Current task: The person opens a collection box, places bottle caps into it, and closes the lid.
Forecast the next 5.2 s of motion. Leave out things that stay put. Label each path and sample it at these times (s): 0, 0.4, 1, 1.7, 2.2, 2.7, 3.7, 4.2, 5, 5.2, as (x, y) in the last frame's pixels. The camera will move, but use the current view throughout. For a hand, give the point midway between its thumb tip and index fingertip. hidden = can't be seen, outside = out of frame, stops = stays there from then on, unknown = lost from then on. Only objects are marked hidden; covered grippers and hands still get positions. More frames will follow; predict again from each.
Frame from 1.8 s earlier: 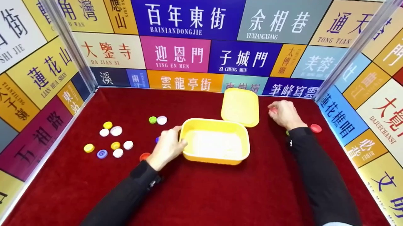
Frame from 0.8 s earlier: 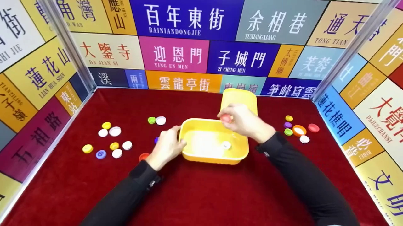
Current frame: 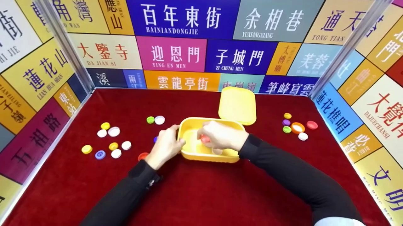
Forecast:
small yellow bottle cap: (287, 116) (287, 116) (287, 116) (287, 116) (287, 116) (287, 116) hidden hidden (271, 109) (266, 109)
right hand: (206, 137) (205, 139) (207, 137) (216, 123) (236, 108) (261, 103) (283, 109) (282, 110) (269, 104) (263, 105)

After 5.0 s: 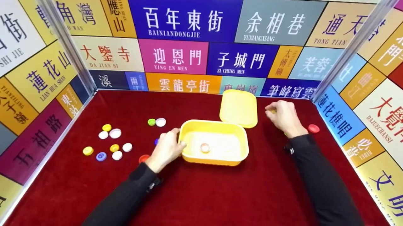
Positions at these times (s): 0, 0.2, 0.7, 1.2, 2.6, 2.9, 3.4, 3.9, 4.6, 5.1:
small yellow bottle cap: (273, 112) (267, 112) (245, 123) (233, 144) (230, 155) stops
right hand: (270, 107) (264, 109) (243, 121) (231, 141) (231, 142) (235, 135) (253, 123) (282, 117) (299, 125) (298, 127)

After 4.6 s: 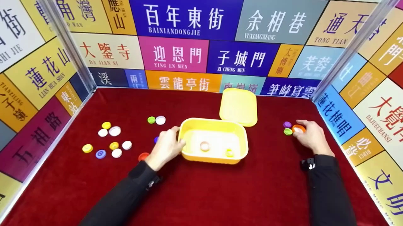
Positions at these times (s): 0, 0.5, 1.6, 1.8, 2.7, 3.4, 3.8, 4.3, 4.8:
large orange cap with white inside: (298, 129) (298, 131) (287, 122) (277, 120) (233, 135) (234, 142) (234, 144) stops
right hand: (299, 124) (298, 126) (286, 118) (276, 116) (233, 133) (231, 137) (231, 135) (236, 128) (250, 121)

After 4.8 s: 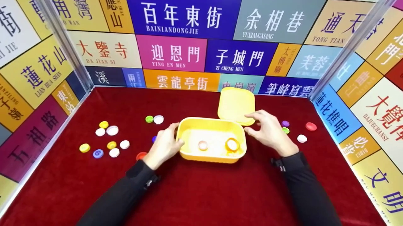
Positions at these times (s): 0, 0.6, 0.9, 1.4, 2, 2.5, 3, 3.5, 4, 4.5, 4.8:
green bottle cap: (286, 130) (286, 130) (286, 130) (286, 130) (285, 130) (281, 127) (264, 122) (238, 130) (224, 146) (224, 150) (224, 150)
right hand: (249, 120) (271, 117) (276, 121) (280, 125) (285, 126) (280, 123) (264, 120) (237, 128) (225, 140) (225, 131) (234, 123)

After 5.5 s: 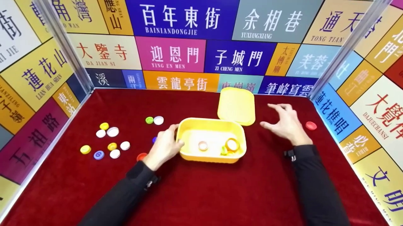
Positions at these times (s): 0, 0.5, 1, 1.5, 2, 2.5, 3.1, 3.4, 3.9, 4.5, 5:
purple bottle cap: (285, 123) (285, 123) (284, 123) (281, 123) (272, 118) (253, 115) (224, 131) (221, 136) (216, 142) stops
right hand: (268, 111) (278, 115) (281, 119) (281, 118) (272, 115) (252, 112) (224, 130) (221, 135) (220, 136) (230, 123) (257, 111)

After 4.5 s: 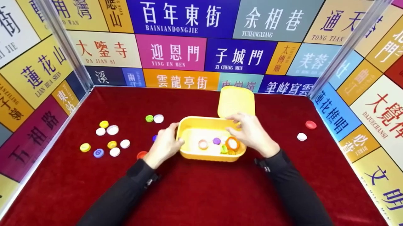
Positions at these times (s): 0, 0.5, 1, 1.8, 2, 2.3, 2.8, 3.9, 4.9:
red bottle cap: (310, 125) (310, 125) (310, 125) (308, 125) (307, 125) (307, 124) (304, 120) (247, 118) (218, 146)
right hand: (230, 121) (258, 109) (284, 111) (303, 118) (305, 120) (307, 122) (302, 118) (247, 115) (219, 141)

